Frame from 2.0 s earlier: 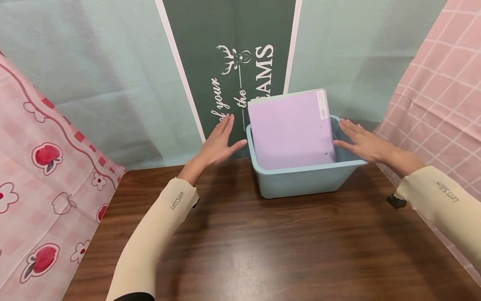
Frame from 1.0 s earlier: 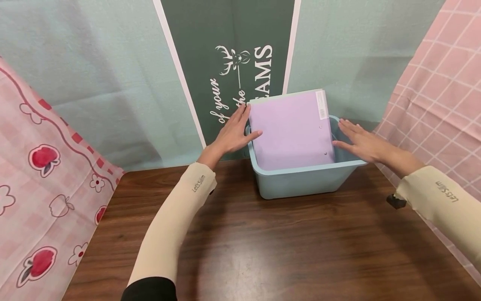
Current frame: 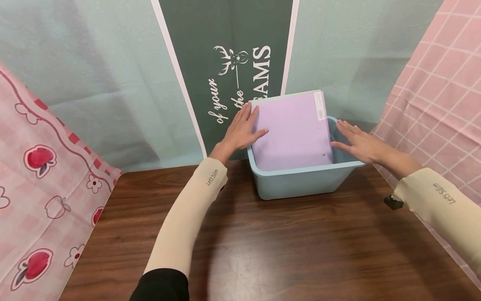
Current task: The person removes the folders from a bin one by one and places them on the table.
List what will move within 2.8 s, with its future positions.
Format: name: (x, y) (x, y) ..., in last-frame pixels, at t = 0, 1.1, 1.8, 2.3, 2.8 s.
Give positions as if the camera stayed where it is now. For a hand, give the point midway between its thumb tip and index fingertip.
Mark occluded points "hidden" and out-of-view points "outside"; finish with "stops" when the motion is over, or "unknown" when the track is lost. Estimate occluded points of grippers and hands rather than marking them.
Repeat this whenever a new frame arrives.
left hand: (267, 116) (270, 116) (271, 119) (278, 130) (279, 133)

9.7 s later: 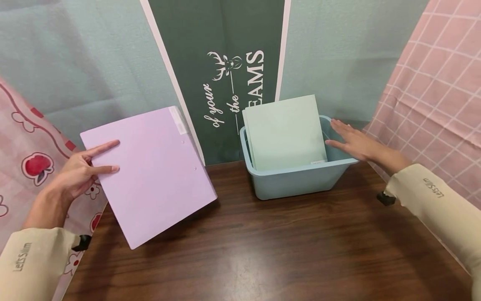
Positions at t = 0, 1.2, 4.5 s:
purple folder: (150, 174) (152, 199) (135, 210)
left hand: (120, 156) (127, 177) (116, 191)

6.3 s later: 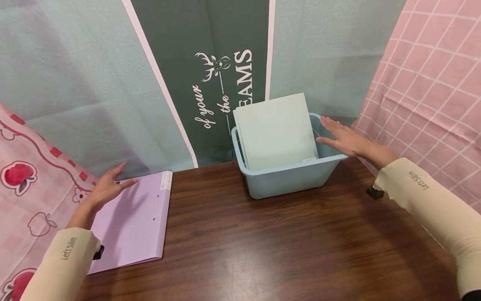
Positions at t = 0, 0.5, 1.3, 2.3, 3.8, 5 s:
left hand: (133, 171) (148, 166) (175, 152) (212, 138) (240, 118) (255, 116)

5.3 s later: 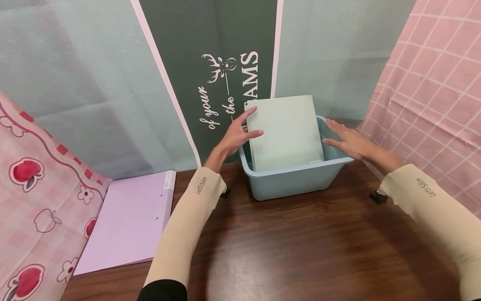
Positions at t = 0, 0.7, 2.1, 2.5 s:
pale green folder: (285, 135) (287, 132) (280, 129) (277, 122)
left hand: (265, 119) (274, 127) (265, 122) (259, 113)

